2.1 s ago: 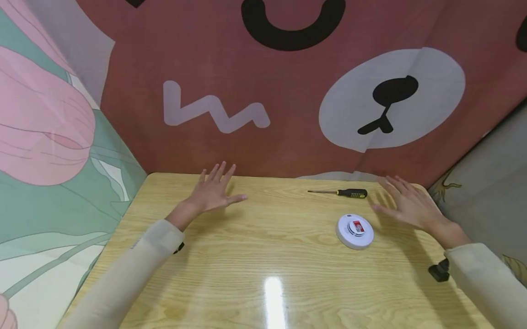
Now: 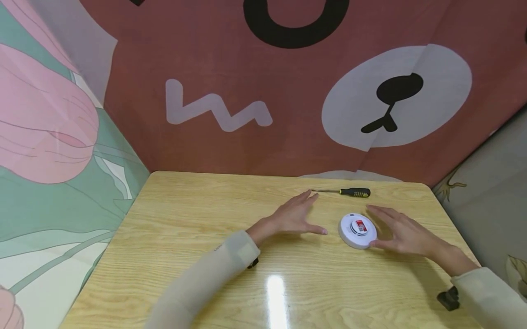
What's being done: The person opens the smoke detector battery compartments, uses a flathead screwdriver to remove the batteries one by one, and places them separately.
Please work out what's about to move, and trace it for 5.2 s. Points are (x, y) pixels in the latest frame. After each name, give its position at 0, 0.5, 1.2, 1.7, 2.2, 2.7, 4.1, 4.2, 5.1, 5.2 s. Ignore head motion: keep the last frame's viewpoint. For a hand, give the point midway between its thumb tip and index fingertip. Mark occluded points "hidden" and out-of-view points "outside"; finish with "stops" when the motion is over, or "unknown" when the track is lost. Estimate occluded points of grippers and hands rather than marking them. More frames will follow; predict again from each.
white round smoke detector: (357, 230) (357, 230) (358, 230) (357, 229) (354, 227) (338, 221) (292, 208) (291, 208) (288, 205) (288, 204)
left hand: (325, 213) (339, 218) (351, 232) (353, 231) (349, 227) (334, 221) (287, 207) (287, 207) stops
right hand: (372, 228) (368, 229) (365, 231) (363, 232) (360, 230) (344, 222) (297, 209) (296, 209) stops

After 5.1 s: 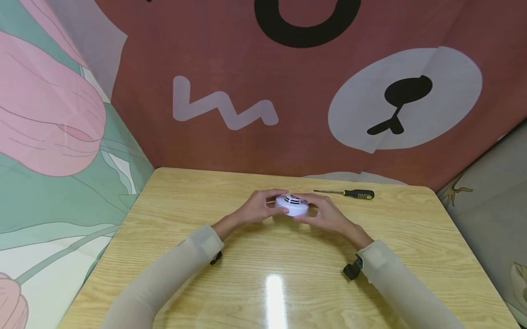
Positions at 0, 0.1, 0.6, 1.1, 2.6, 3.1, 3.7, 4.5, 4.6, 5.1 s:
left hand: (291, 203) (291, 203) (291, 196) (288, 191) (289, 198) (290, 197) stops
right hand: (296, 208) (296, 206) (301, 196) (301, 197) (300, 201) (302, 198) (301, 198) (303, 201) stops

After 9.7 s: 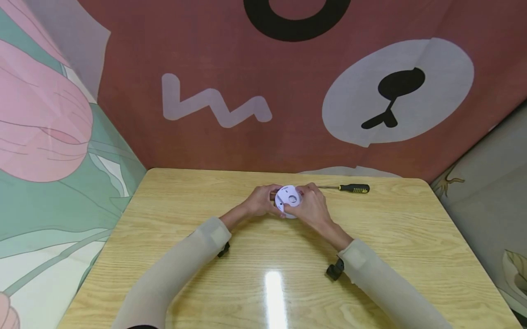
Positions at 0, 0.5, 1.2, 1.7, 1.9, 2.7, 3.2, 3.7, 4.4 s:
white battery cover plate: (290, 196) (296, 195) (316, 198) (335, 203) (340, 205) (364, 212) (375, 214) (385, 217) (388, 220)
right hand: (293, 199) (299, 198) (318, 200) (337, 204) (343, 207) (365, 214) (377, 217) (386, 220) (389, 222)

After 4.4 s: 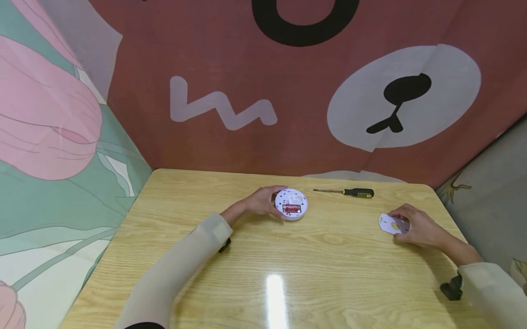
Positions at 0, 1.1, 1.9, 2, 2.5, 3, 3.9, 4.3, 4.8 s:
right hand: (393, 227) (373, 204) (354, 197) (353, 196) (349, 194) (347, 193) (350, 192) (352, 192) (357, 190)

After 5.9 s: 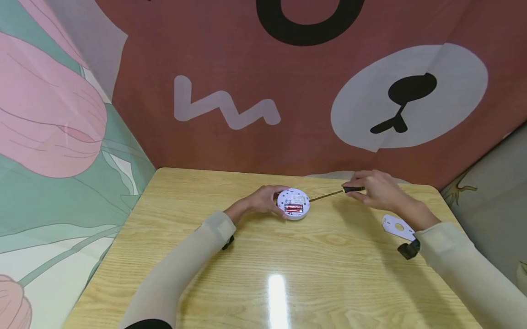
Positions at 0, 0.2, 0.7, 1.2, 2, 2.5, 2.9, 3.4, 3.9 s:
black and yellow screwdriver: (341, 191) (337, 192) (332, 194) (328, 195) (317, 199) (314, 201) (315, 201) (322, 199) (332, 203)
right hand: (348, 192) (345, 193) (341, 194) (337, 194) (333, 194) (329, 192) (329, 193) (337, 198) (339, 205)

